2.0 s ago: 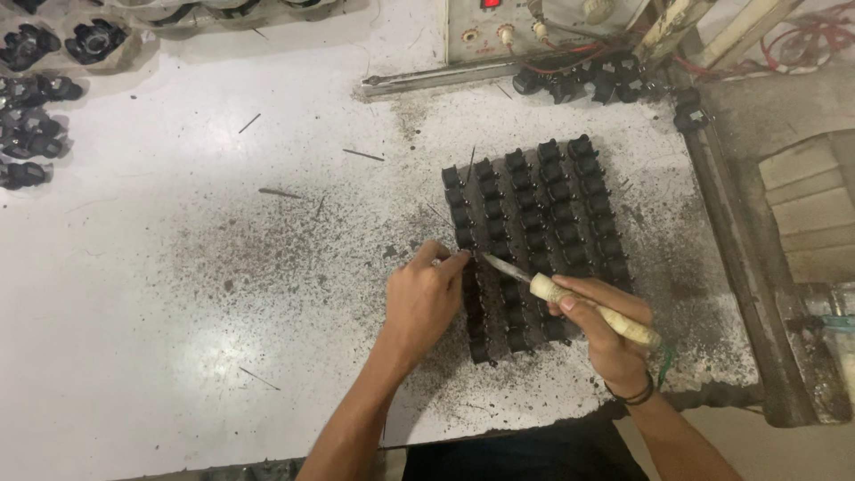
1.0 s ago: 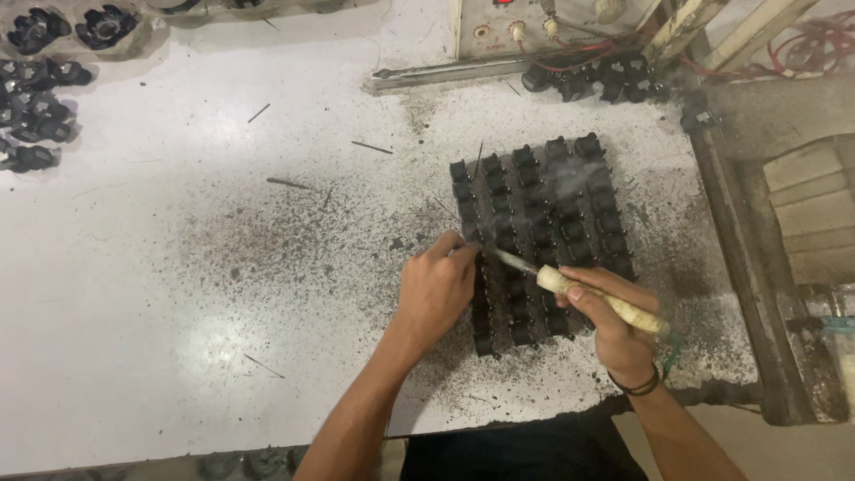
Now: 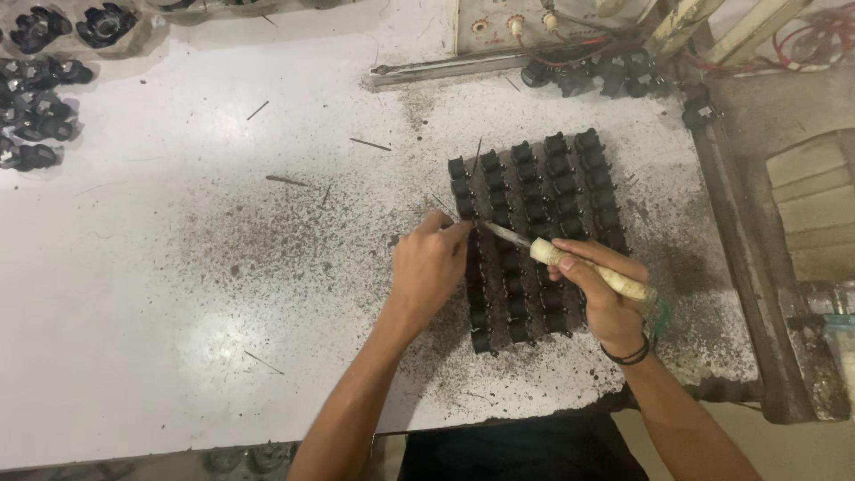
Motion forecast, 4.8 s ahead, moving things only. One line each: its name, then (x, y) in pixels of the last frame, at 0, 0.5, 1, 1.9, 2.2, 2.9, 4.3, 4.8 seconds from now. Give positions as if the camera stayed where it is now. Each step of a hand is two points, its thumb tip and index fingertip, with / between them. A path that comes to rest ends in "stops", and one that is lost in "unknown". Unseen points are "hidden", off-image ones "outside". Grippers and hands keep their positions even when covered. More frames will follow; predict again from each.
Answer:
soldering iron with cream handle: (561, 259) (562, 255) (569, 254) (562, 223) (561, 230) (560, 229) (552, 210) (557, 207)
thin solder wire: hidden hidden (397, 394) (387, 404) (383, 408) (392, 405) (379, 396) (381, 394)
left hand: (460, 234)/(466, 223) (466, 228)/(471, 225) (467, 234)/(473, 227) (457, 188)/(470, 153) (458, 214)/(465, 203) (466, 210)/(470, 208) (455, 195)/(462, 184) (457, 188)/(464, 181)
right hand: (568, 259)/(560, 241) (572, 253)/(560, 238) (579, 254)/(569, 236) (570, 219)/(559, 205) (569, 229)/(558, 214) (572, 225)/(562, 213) (561, 211)/(552, 196) (570, 207)/(558, 193)

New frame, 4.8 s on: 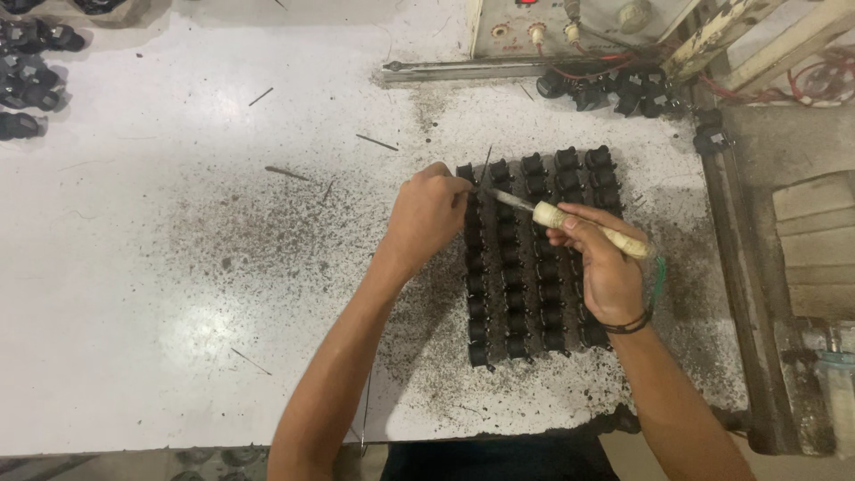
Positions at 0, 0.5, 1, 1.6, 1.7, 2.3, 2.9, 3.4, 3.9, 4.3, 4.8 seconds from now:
soldering iron with cream handle: (560, 220) (561, 222) (559, 219) (563, 191) (557, 196) (552, 202) (550, 200) (558, 190) (574, 202) (575, 199) (582, 197)
thin solder wire: (367, 397) (373, 399) (373, 395) (372, 423) (373, 388) (375, 395) (379, 394) (378, 392) (386, 399) (385, 403) (391, 390)
left hand: (460, 192)/(468, 186) (464, 195)/(465, 199) (459, 191)/(466, 189) (457, 126)/(470, 110) (453, 150)/(473, 132) (456, 176)/(459, 181) (456, 174)/(463, 176) (462, 169)/(459, 175) (480, 170)/(494, 159) (485, 172)/(489, 173) (486, 177)/(488, 179)
right hand: (573, 221)/(562, 206) (573, 220)/(562, 207) (572, 220)/(562, 206) (575, 190)/(565, 178) (567, 196)/(559, 181) (562, 203)/(554, 187) (559, 202)/(552, 185) (573, 189)/(562, 175) (583, 203)/(578, 185) (589, 199)/(579, 185) (594, 197)/(585, 184)

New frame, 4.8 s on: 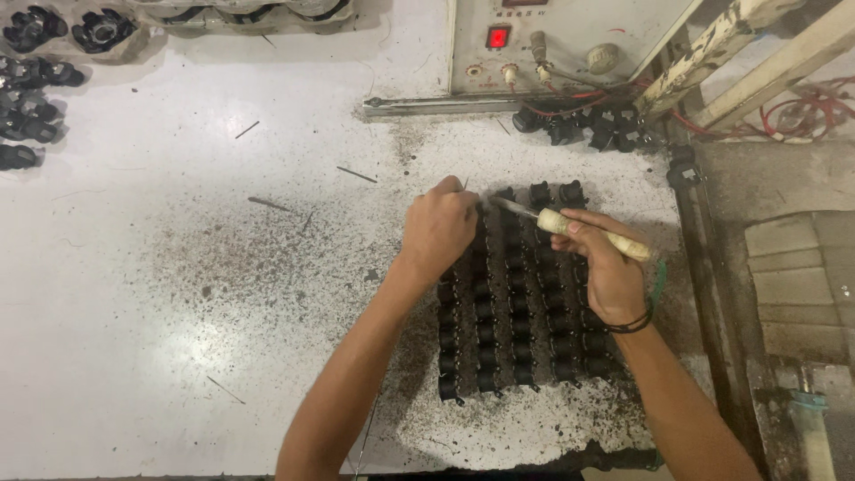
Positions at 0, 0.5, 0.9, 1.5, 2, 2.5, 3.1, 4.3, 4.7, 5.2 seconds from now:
soldering iron with cream handle: (564, 226) (559, 225) (568, 250) (570, 247) (569, 247) (571, 272) (576, 272) (576, 291) stops
thin solder wire: (371, 417) (368, 429) (366, 433) (366, 434) (365, 436) hidden hidden hidden hidden hidden
left hand: (470, 204)/(472, 206) (473, 194)/(470, 195) (467, 223)/(475, 216) (470, 224)/(471, 224) (474, 217)/(476, 217) (467, 246)/(477, 235) (475, 240)/(477, 241) (475, 256)/(481, 250) (478, 258)/(479, 258) (477, 250)/(482, 246)
right hand: (575, 226)/(566, 212) (573, 224)/(563, 210) (578, 252)/(570, 236) (579, 244)/(572, 232) (576, 246)/(569, 232) (581, 273)/(574, 258) (585, 269)/(577, 254) (583, 290)/(574, 273) (594, 289)/(584, 273) (585, 289)/(575, 273)

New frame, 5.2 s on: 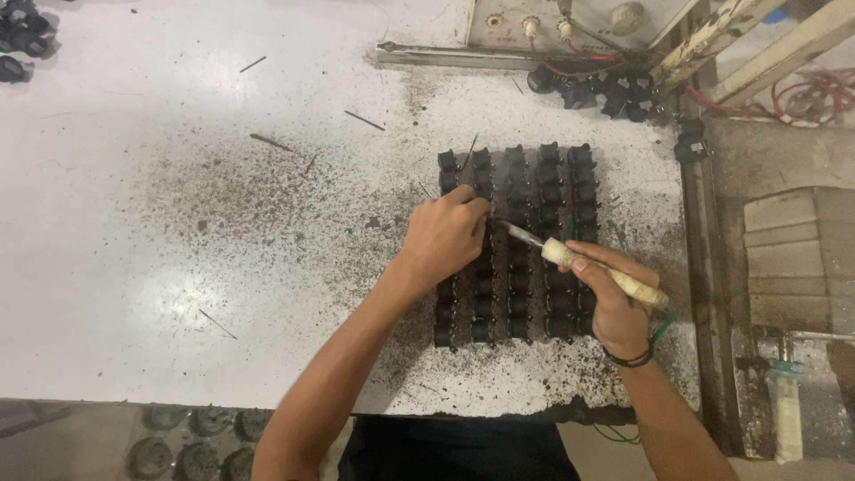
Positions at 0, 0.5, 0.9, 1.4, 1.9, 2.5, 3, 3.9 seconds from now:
soldering iron with cream handle: (572, 261) (575, 280) (575, 281) (579, 282) (579, 275) (582, 308) stops
left hand: (478, 214)/(483, 211) (477, 241)/(483, 235) (478, 243)/(482, 241) (478, 240)/(485, 237) (484, 235)/(481, 232) (472, 256)/(478, 247) (476, 263)/(485, 256) (480, 255)/(484, 249)
right hand: (581, 260)/(573, 243) (586, 280)/(579, 264) (585, 280)/(577, 264) (588, 283)/(586, 264) (589, 275)/(582, 259) (593, 307)/(589, 289) (589, 304)/(581, 287) (596, 309)/(593, 298)

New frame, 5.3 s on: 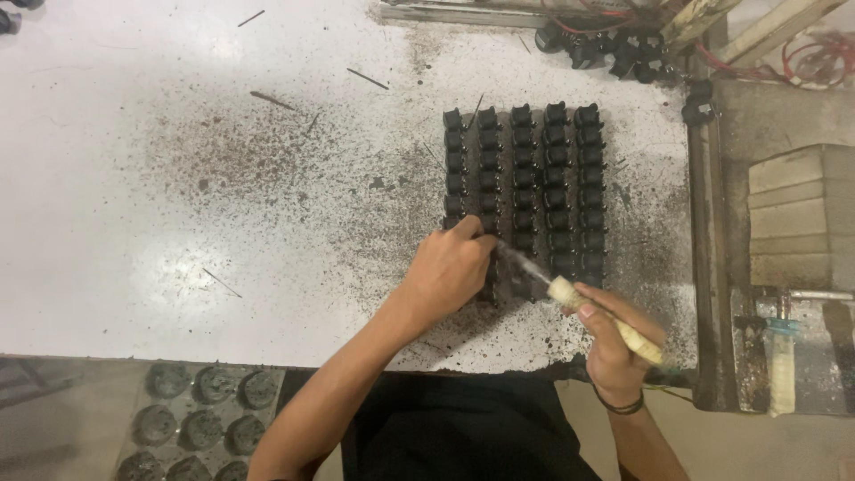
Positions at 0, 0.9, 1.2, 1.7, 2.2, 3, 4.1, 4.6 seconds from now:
soldering iron with cream handle: (576, 301) (623, 299) (584, 330) (576, 327) (574, 328) (573, 359) (567, 361) (626, 351)
left hand: (482, 251)/(487, 246) (470, 247)/(483, 245) (467, 262)/(491, 241) (472, 276)/(484, 265) (470, 277)/(482, 267) (465, 302)/(478, 287) (468, 304)/(481, 288) (470, 304)/(484, 295)
right hand: (591, 307)/(588, 288) (640, 310)/(632, 288) (596, 341)/(593, 319) (585, 331)/(579, 310) (584, 332)/(580, 312) (584, 364)/(579, 340) (575, 366)/(574, 343) (659, 361)/(635, 337)

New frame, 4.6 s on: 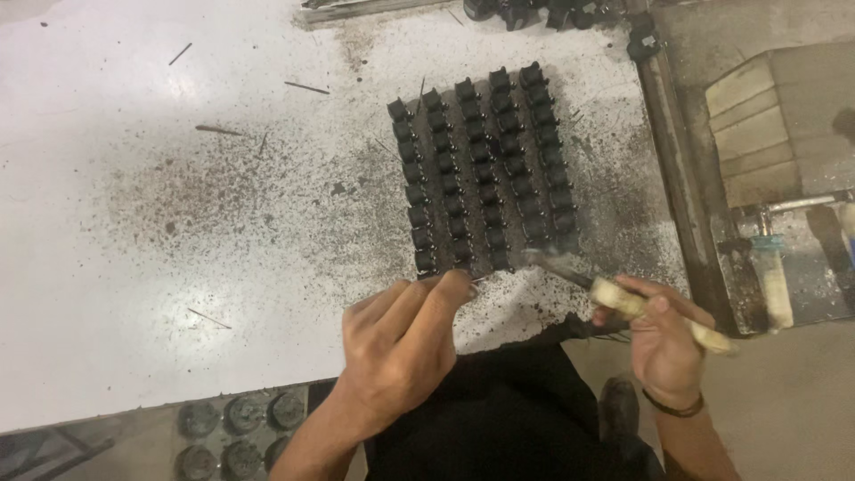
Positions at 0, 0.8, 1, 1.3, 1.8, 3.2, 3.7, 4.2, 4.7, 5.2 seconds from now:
soldering iron with cream handle: (624, 301) (590, 311) (592, 312) (594, 311) (597, 310) (591, 283) (596, 282) (610, 277) (593, 317) (584, 327)
left hand: (451, 288)/(462, 277) (487, 273)/(494, 261) (487, 274)/(495, 262) (486, 278)/(496, 261) (487, 276)/(495, 260) (483, 255)/(492, 240) (484, 255)/(490, 242) (485, 247)/(486, 238) (488, 277)/(496, 260) (488, 279)/(493, 262)
right hand: (658, 303)/(630, 285) (602, 312)/(591, 291) (608, 314)/(595, 293) (611, 311)/(596, 292) (611, 315)/(599, 292) (606, 283)/(592, 266) (611, 284)/(599, 265) (629, 282)/(620, 265) (606, 318)/(596, 297) (587, 334)/(581, 310)

